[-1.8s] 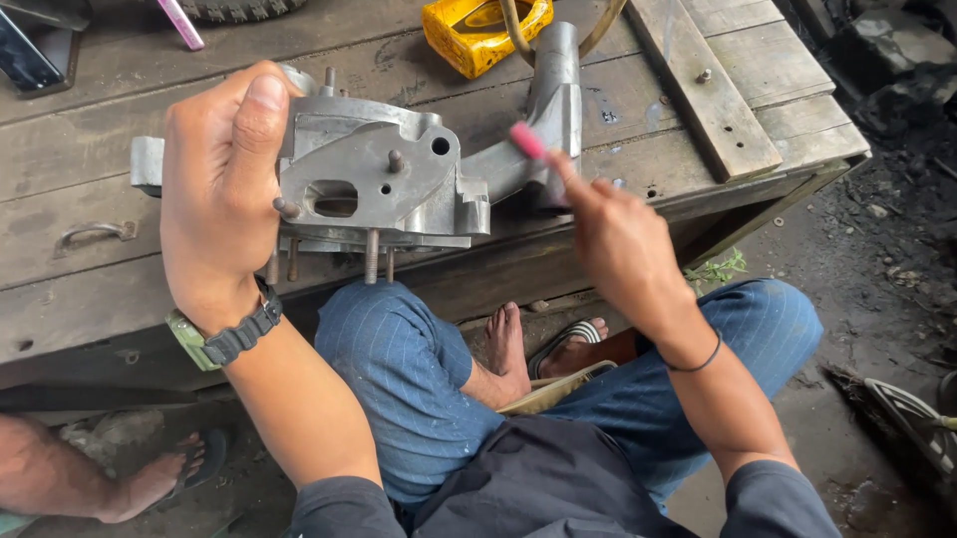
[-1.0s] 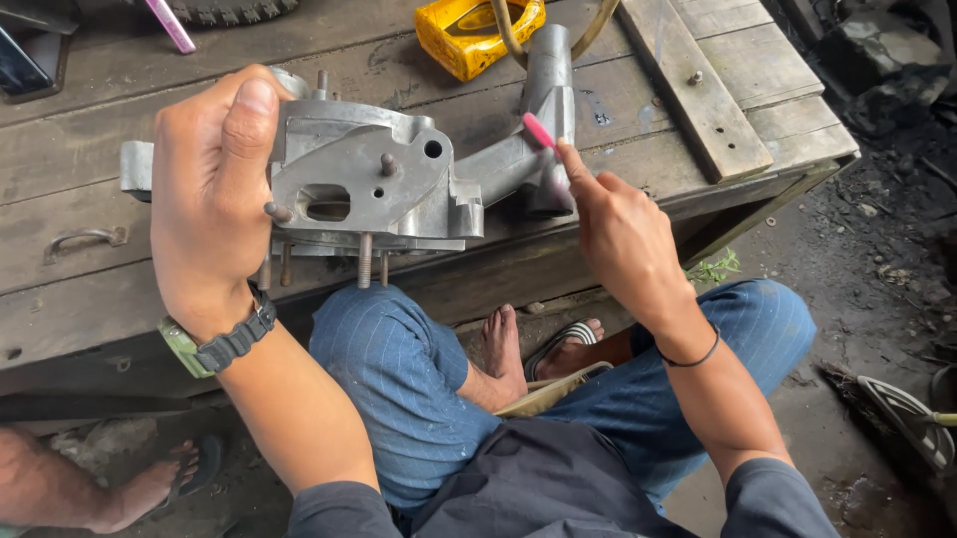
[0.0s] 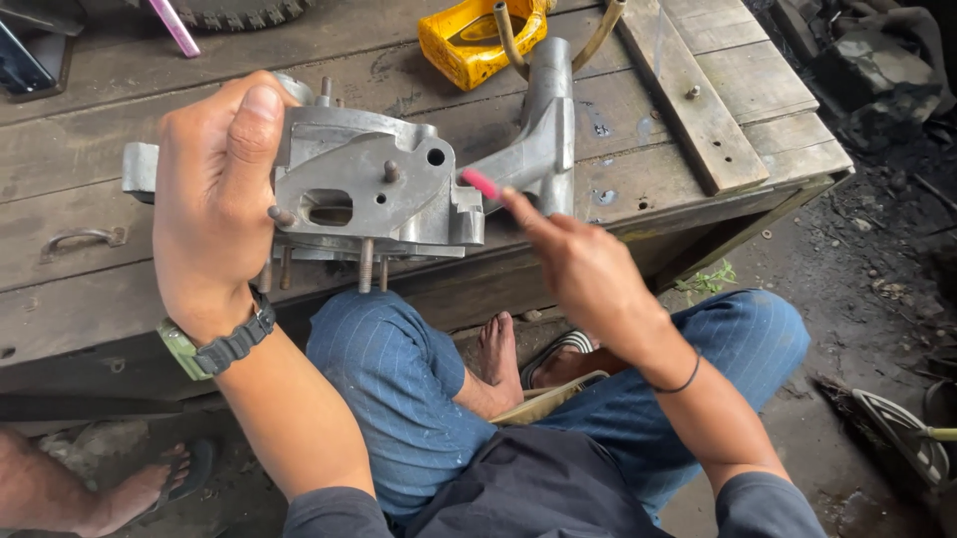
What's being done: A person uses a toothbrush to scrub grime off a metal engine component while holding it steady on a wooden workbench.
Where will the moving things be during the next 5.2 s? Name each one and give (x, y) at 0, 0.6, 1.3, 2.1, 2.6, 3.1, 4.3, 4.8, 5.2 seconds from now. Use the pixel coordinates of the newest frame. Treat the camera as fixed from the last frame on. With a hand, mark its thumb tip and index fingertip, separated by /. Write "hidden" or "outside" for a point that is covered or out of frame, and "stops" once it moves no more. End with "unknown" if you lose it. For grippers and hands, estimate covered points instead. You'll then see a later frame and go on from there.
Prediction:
pink toothbrush: (499, 196) (537, 167) (529, 181) (491, 199) (519, 173) hidden outside outside outside
gray metal engine casing: (360, 181) (361, 181) (358, 179) (361, 177) (352, 156) (362, 176) (371, 151) stops
U-shaped tan tube: (591, 48) (591, 48) (591, 48) (591, 48) (591, 48) (591, 48) (528, 38) (533, 42) (532, 24)
left hand: (263, 90)/(294, 151) (264, 88)/(260, 177) (264, 83)/(257, 172) (263, 86)/(300, 143) (253, 49)/(287, 121) (266, 85)/(305, 137) (286, 86)/(296, 171) (286, 91)/(308, 163) (281, 95)/(302, 164)
right hand: (549, 251)/(507, 188) (589, 230)/(549, 160) (574, 235)/(539, 169) (547, 264)/(502, 197) (562, 226)/(530, 167) (542, 279)/(493, 214) (553, 34)/(572, 35) (553, 38)/(566, 40) outside/(573, 16)

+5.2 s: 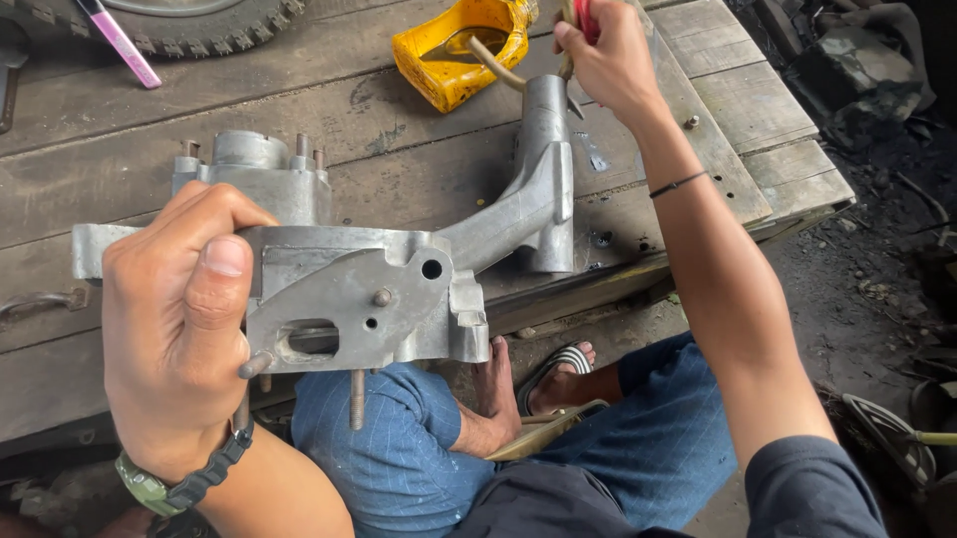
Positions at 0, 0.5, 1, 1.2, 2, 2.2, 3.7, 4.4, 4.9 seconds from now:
pink toothbrush: (586, 19) (612, 49) (620, 64) (622, 76) (626, 86) (617, 81) (521, 221) (547, 208) (485, 263)
gray metal engine casing: (344, 272) (344, 274) (343, 271) (343, 274) (349, 286) (351, 287) (339, 338) (344, 320) (343, 313)
U-shaped tan tube: (517, 82) (574, 80) (578, 98) (584, 104) (595, 106) (592, 101) (572, 111) stops
left hand: (230, 239)/(266, 279) (224, 240)/(267, 273) (225, 234)/(260, 274) (221, 238)/(262, 275) (221, 233)/(260, 284) (225, 237)/(258, 290) (277, 341)/(344, 254) (316, 319)/(339, 281) (303, 312)/(296, 228)
right hand: (560, 26)/(560, 50) (580, 62)/(575, 65) (580, 86)/(577, 86) (582, 99)/(578, 97) (580, 112)/(585, 115) (576, 106)/(588, 117) (563, 273)/(537, 219) (584, 276)/(553, 215) (541, 306)/(506, 259)

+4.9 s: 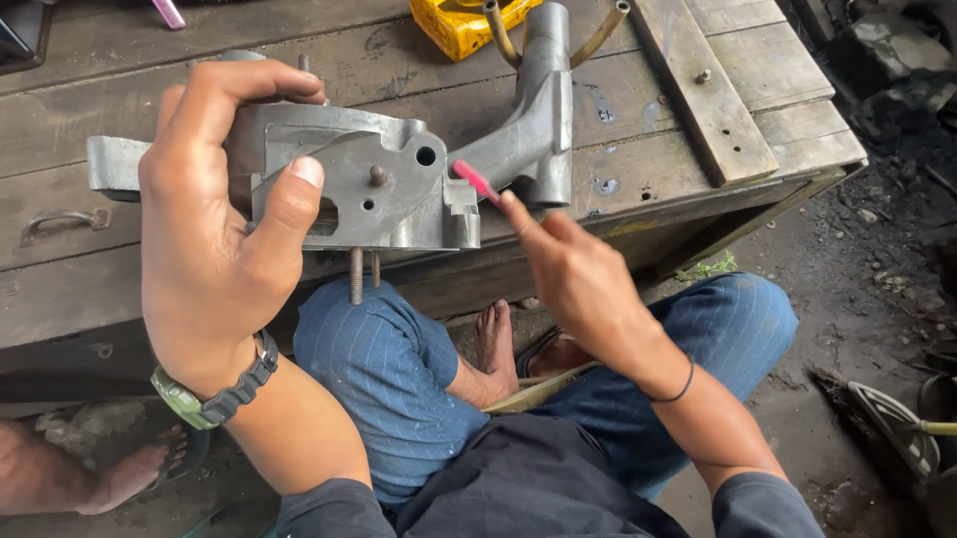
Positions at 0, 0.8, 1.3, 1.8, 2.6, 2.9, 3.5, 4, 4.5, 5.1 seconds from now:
pink toothbrush: (492, 196) (516, 182) (527, 168) (528, 169) (546, 160) (535, 161) (520, 182) (530, 165) (508, 184) (502, 192)
left hand: (312, 159)/(310, 93) (309, 165)/(320, 109) (318, 167)/(315, 107) (322, 169)/(308, 112) (321, 173)/(314, 118) (324, 169)/(313, 115) (334, 171)/(321, 111) (326, 171)/(331, 112) (317, 177)/(326, 115) (348, 184)/(357, 112)
right hand: (544, 241)/(513, 192) (564, 234)/(527, 179) (568, 223)/(541, 167) (571, 213)/(540, 166) (578, 209)/(559, 160) (570, 209)/(550, 162) (574, 226)/(535, 175) (577, 222)/(545, 167) (562, 234)/(524, 180) (549, 247)/(517, 191)

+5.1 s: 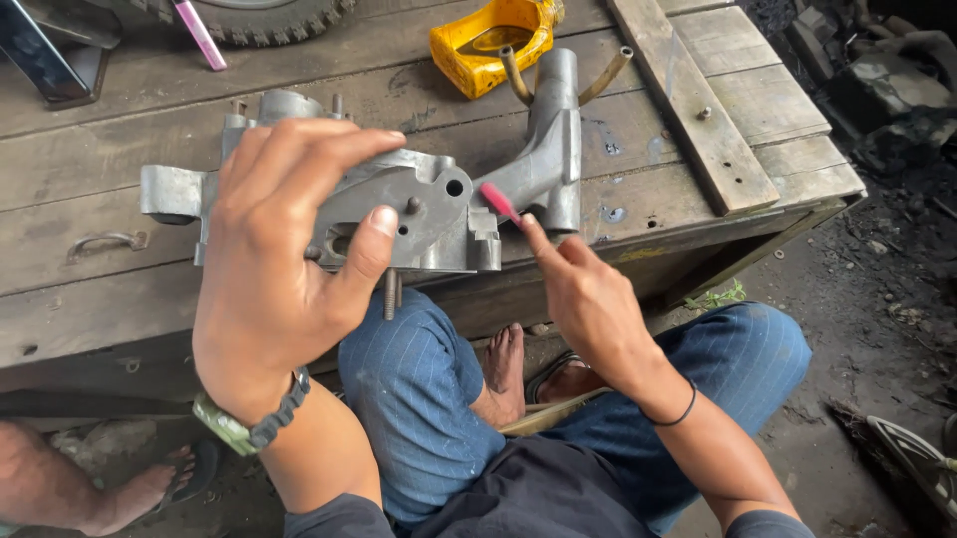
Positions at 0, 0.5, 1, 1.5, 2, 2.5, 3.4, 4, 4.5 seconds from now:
pink toothbrush: (516, 218) (546, 187) (541, 191) (506, 224) (564, 171) (506, 230) (569, 166) (531, 205) (560, 176)
gray metal engine casing: (374, 199) (328, 194) (307, 196) (311, 189) (311, 193) (310, 194) (310, 194) (316, 201) (317, 207)
left hand: (386, 208)/(393, 146) (542, 196)/(459, 173) (510, 189)/(448, 192) (496, 171)/(454, 191) (495, 168)/(457, 190) (490, 166)/(455, 188) (490, 166)/(455, 188) (492, 156)/(463, 184) (472, 156)/(462, 201)
right hand: (560, 270)/(529, 217) (577, 237)/(559, 188) (582, 252)/(556, 192) (549, 271)/(520, 221) (592, 224)/(576, 175) (538, 273)/(514, 225) (599, 222)/(583, 168) (565, 246)/(544, 200) (587, 226)/(573, 178)

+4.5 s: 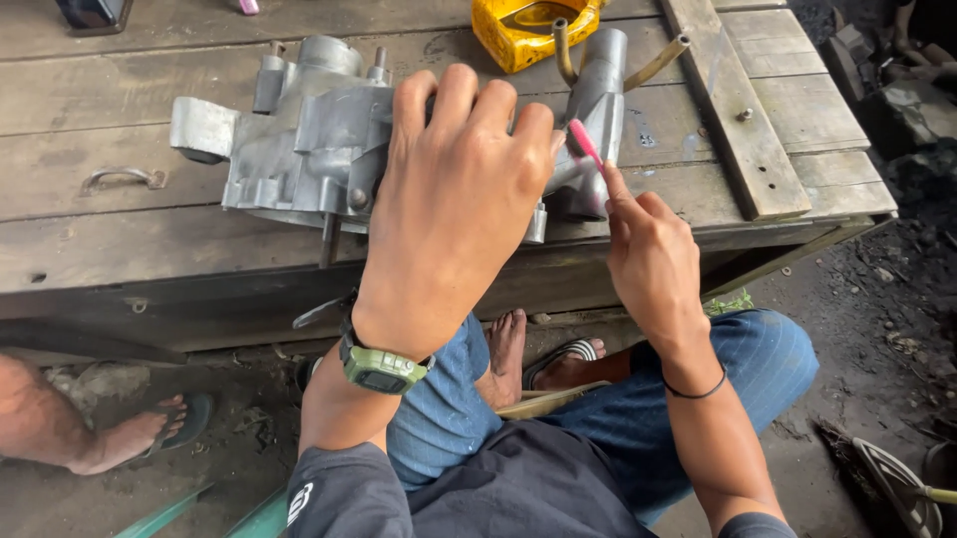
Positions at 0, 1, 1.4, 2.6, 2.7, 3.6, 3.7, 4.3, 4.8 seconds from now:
pink toothbrush: (597, 160) (568, 180) (595, 162) (599, 155) (561, 181) (571, 177) (603, 156) (549, 189) (585, 157)
left hand: (529, 118)/(512, 165) (536, 133)/(511, 149) (538, 131)/(512, 142) (540, 134)/(512, 145) (538, 135)/(512, 144) (541, 132)/(514, 148) stops
right hand: (617, 214)/(610, 163) (607, 236)/(579, 175) (625, 218)/(614, 163) (626, 214)/(612, 159) (598, 241)/(576, 178) (603, 224)/(583, 171) (623, 208)/(618, 157) (592, 241)/(565, 187) (613, 212)/(599, 160)

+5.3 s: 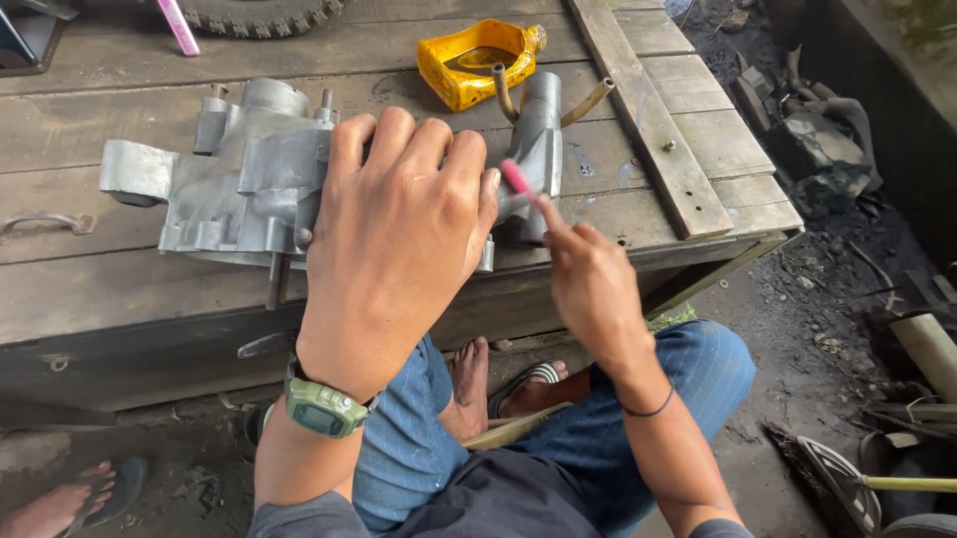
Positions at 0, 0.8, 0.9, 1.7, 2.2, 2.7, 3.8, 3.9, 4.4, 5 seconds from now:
pink toothbrush: (531, 196) (512, 211) (513, 210) (519, 209) (523, 209) (529, 199) (545, 190) (496, 224) (486, 234) (542, 194)
right hand: (562, 245)/(546, 196) (552, 267)/(519, 208) (515, 284)/(489, 241) (521, 292)/(495, 248) (551, 252)/(534, 204) (560, 248)/(543, 199) (570, 239)/(556, 196) (537, 278)/(507, 222) (529, 284)/(496, 233) (569, 249)/(552, 203)

